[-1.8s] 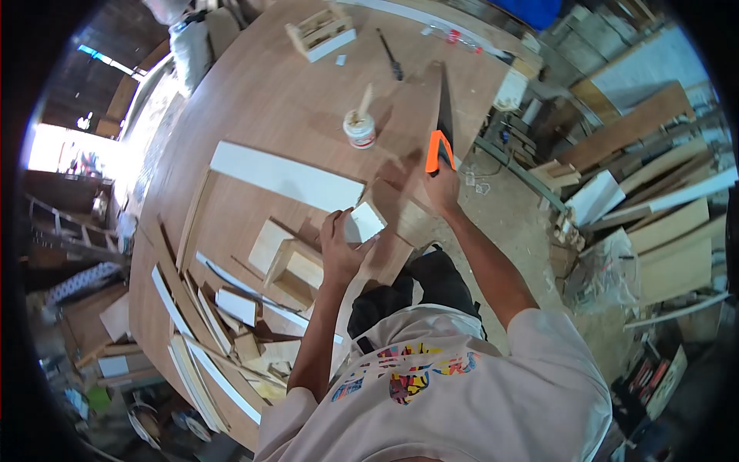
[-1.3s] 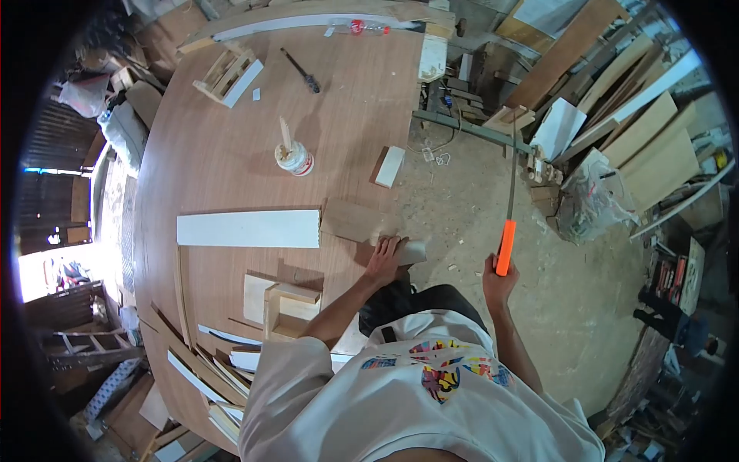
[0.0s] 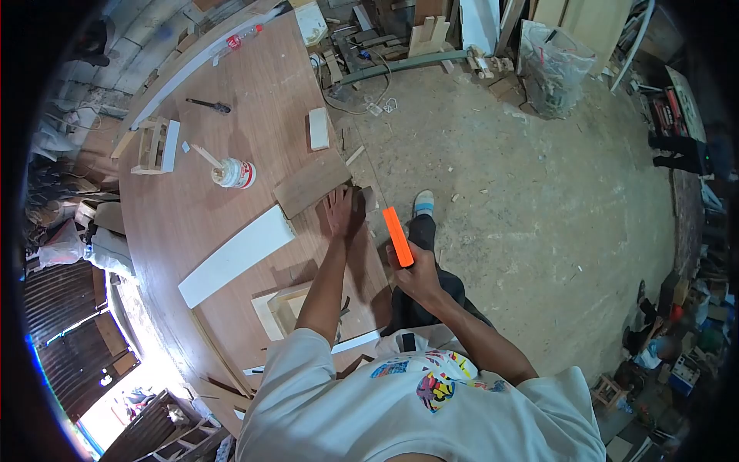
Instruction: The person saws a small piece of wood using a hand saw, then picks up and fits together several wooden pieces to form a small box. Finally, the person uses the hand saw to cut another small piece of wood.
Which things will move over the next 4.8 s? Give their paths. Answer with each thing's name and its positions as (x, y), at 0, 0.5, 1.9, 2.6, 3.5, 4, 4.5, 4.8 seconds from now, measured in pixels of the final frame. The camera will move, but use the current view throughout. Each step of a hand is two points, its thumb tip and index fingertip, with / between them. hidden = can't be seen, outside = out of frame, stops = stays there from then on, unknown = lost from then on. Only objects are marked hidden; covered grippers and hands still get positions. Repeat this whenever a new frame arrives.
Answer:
right hand: (390, 251)/(393, 251) (386, 269)/(387, 264) stops

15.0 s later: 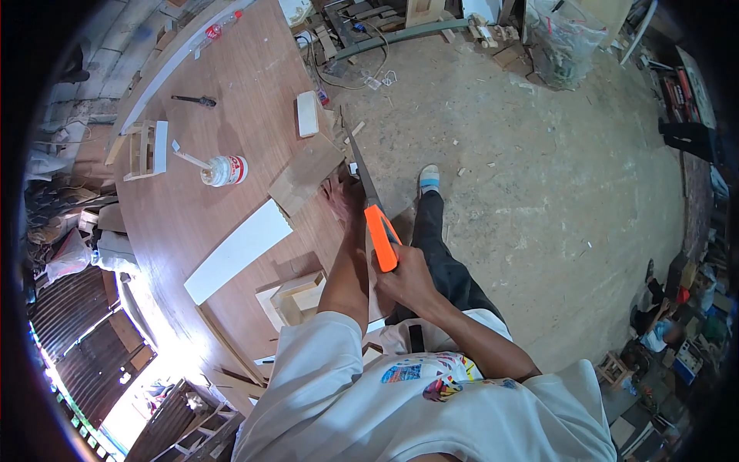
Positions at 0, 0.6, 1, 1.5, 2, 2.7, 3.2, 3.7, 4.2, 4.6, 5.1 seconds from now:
hand saw with orange handle: (373, 204) (389, 186) (374, 186) (369, 192) (369, 190) (372, 181) (370, 187) (394, 173) (367, 188) stops
small white-faced wood piece: (354, 173) (363, 187) (357, 174) (354, 171) (355, 171) (357, 178) (354, 173) (364, 184) (353, 169) stops
right hand: (374, 258)/(383, 262) (395, 224)/(396, 234) (380, 233)/(384, 238) (368, 244)/(377, 247) (373, 241)/(380, 244) (378, 224)/(387, 236) (377, 232)/(385, 243) (398, 225)/(402, 235) (374, 239)/(379, 242) (369, 239)/(379, 245) (375, 238)/(380, 242)

